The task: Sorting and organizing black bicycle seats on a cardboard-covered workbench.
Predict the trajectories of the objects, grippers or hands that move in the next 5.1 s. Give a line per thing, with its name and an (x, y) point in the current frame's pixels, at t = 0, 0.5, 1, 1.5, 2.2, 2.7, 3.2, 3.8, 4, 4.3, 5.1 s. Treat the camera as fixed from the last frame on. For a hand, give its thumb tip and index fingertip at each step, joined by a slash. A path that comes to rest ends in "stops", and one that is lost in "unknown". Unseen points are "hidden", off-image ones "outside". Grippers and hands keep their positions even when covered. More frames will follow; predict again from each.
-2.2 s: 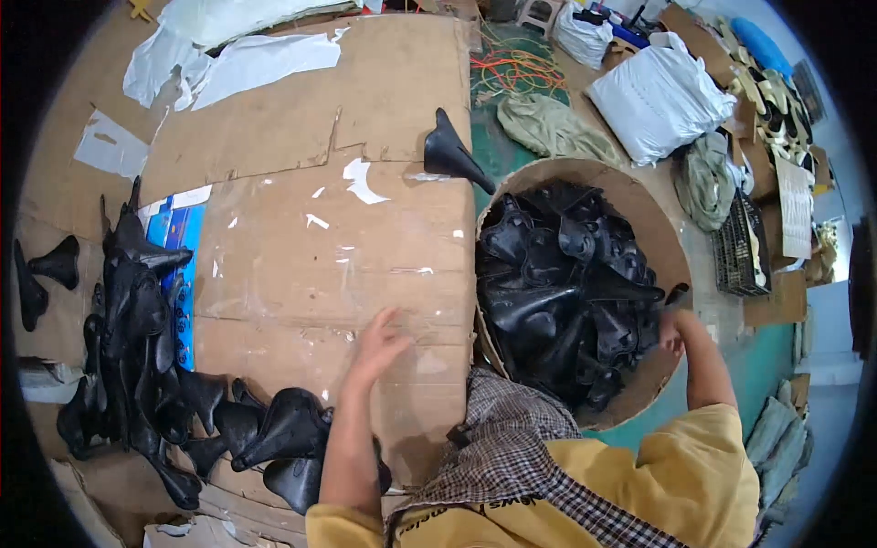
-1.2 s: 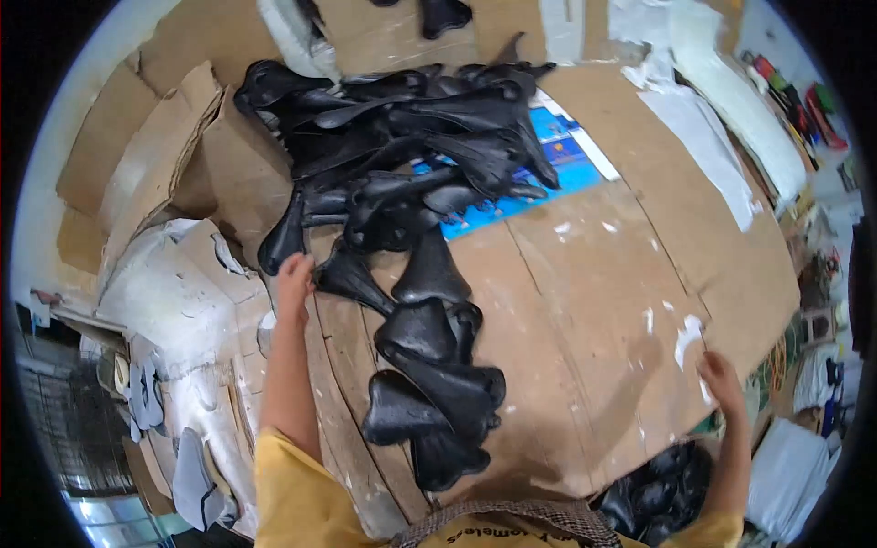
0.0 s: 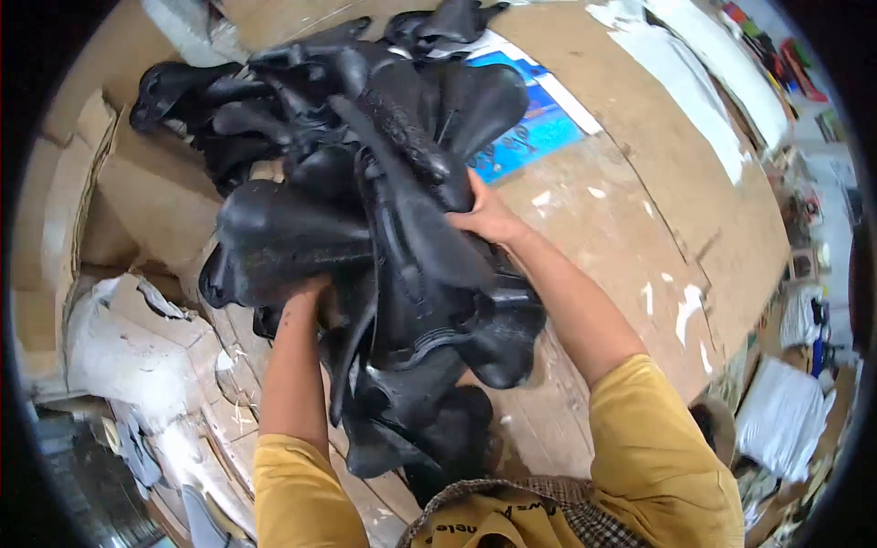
bunch of black bicycle seats: (384, 233) (502, 317) (653, 495) (668, 522) hidden hidden hidden hidden hidden hidden hidden
black bicycle seat: hidden hidden (481, 154) (481, 154) (481, 154) (482, 160) outside outside (284, 94) (205, 15) (224, 129)
black bicycle seat: outside outside outside outside outside outside outside (359, 182) stops
left hand: (291, 244)/(301, 234) (417, 289)/(412, 283) (627, 483)/(630, 466) (593, 458)/(601, 434) (377, 435)/(371, 414) (305, 337)/(268, 338) (311, 341)/(269, 346) (313, 339)/(271, 341) (308, 347)/(267, 353) (315, 337)/(276, 342) (311, 342)/(276, 340)
right hand: (442, 219)/(453, 165) (566, 310)/(556, 285) (679, 490)/(684, 474) (643, 516)/(662, 493) (634, 499)/(632, 494) (551, 195)/(546, 161) outside outside (403, 63)/(355, 55) (241, 32)/(220, 17) (307, 112)/(283, 102)

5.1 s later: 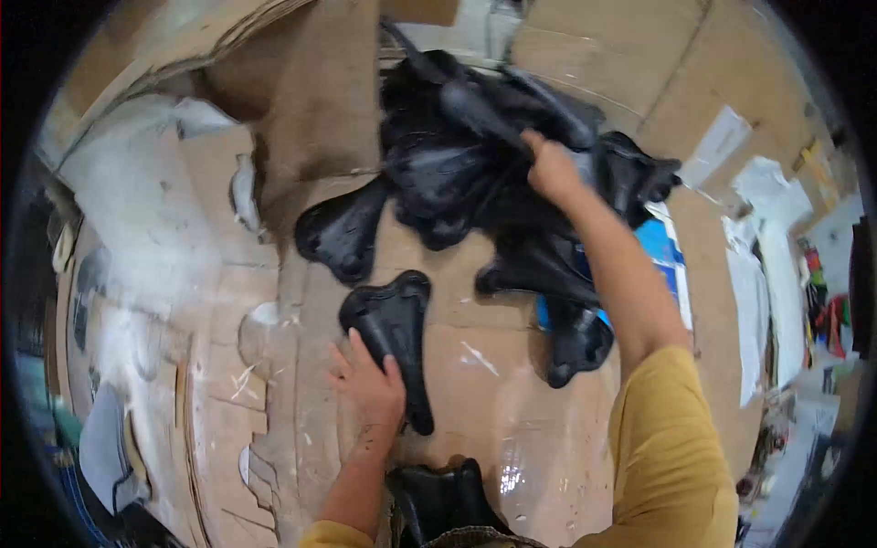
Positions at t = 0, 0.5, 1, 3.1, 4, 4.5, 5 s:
bunch of black bicycle seats: (507, 205) (507, 205) (503, 281) outside hidden hidden hidden
bunch of black bicycle seats: hidden hidden hidden (656, 471) (551, 416) outside outside
black bicycle seat: (480, 112) (554, 154) hidden hidden hidden hidden hidden
black bicycle seat shell: (391, 333) (542, 411) hidden hidden hidden hidden hidden
left hand: (385, 362)/(350, 335) (491, 367)/(486, 317) (530, 144)/(507, 114) outside (471, 376)/(468, 358) (520, 516)/(524, 504) outside
right hand: (539, 167)/(524, 138) (672, 239)/(665, 235) (645, 179)/(644, 183) outside (582, 334)/(572, 313) (596, 509)/(587, 496) outside

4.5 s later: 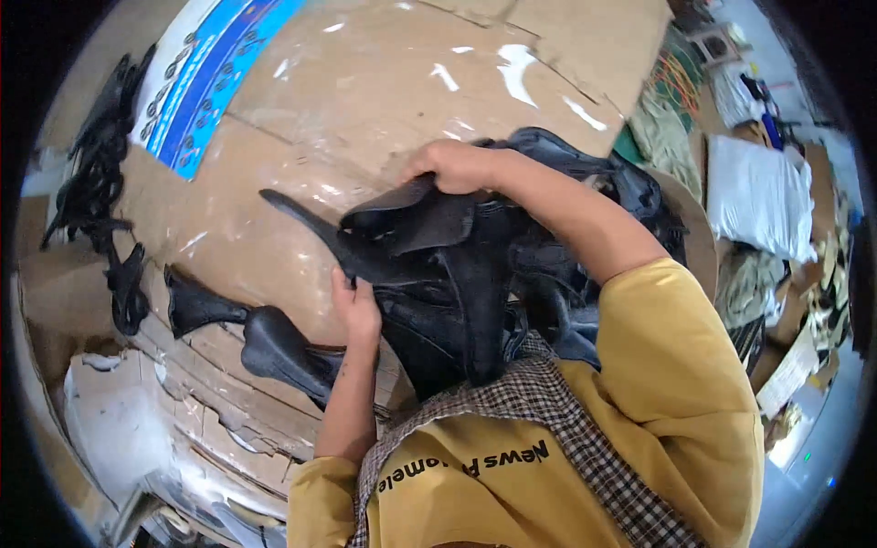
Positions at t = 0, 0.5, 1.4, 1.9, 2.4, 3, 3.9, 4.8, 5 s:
bunch of black bicycle seats: (432, 267) (606, 315) (611, 318) (634, 340) hidden hidden hidden hidden hidden
left hand: (362, 274)/(355, 260) (612, 319)/(620, 300) (566, 329)/(562, 317) (444, 300)/(440, 282) (204, 398)/(201, 394) (176, 338)/(159, 345) stops
right hand: (439, 183)/(404, 185) (650, 313)/(642, 303) (646, 261)/(658, 256) (718, 312)/(730, 307) (362, 233)/(353, 214) (129, 111)/(148, 106) (123, 198)/(100, 198) (111, 179)/(83, 190) (100, 179)/(72, 197)

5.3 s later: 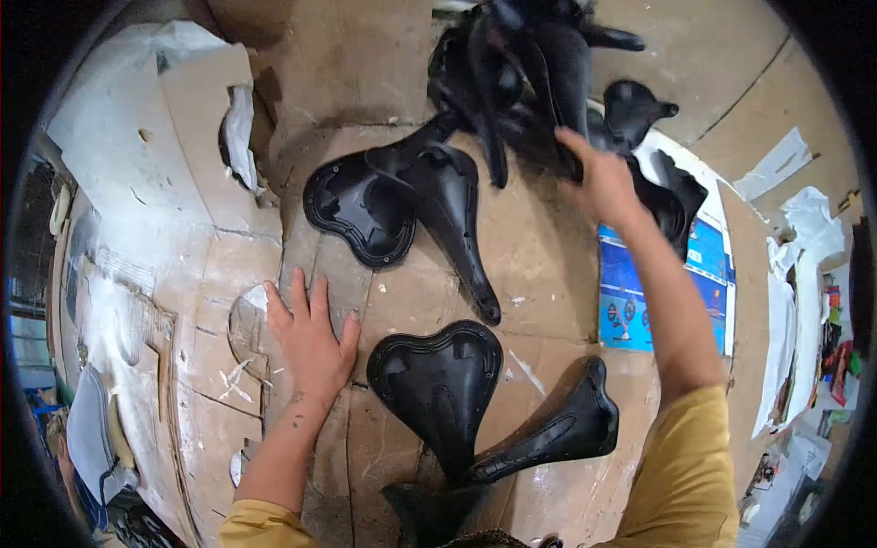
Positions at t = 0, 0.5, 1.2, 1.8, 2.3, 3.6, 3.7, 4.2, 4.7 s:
wide black bicycle seat shell: (362, 203) (362, 203) (362, 203) (362, 203) (362, 203) (362, 203) (382, 183) (378, 173) (418, 282)
black bicycle seat shell: (681, 192) (681, 192) (681, 192) (681, 192) (681, 192) (681, 192) (680, 202) (639, 137) (654, 134)
black bicycle seat shell: (473, 89) (473, 89) (552, 252) hidden hidden hidden hidden hidden hidden
black bicycle seat shell: (559, 82) (438, 354) (438, 354) (438, 354) (438, 354) (438, 354) (438, 354) (438, 354) hidden
left hand: (347, 317)/(320, 281) (334, 318)/(310, 286) (339, 317)/(312, 284) (345, 324)/(319, 286) (341, 330)/(313, 289) (318, 203)/(283, 182) (335, 185)/(299, 164) (339, 165)/(318, 153) (389, 266)/(385, 260)
right hand: (567, 186)/(562, 133) (606, 168)/(609, 108) (567, 300)/(556, 278) (494, 91)/(505, 74) (467, 51)/(486, 30) (697, 210)/(703, 218) (687, 200)/(687, 209) (649, 132)/(647, 131) (653, 136)/(644, 132)

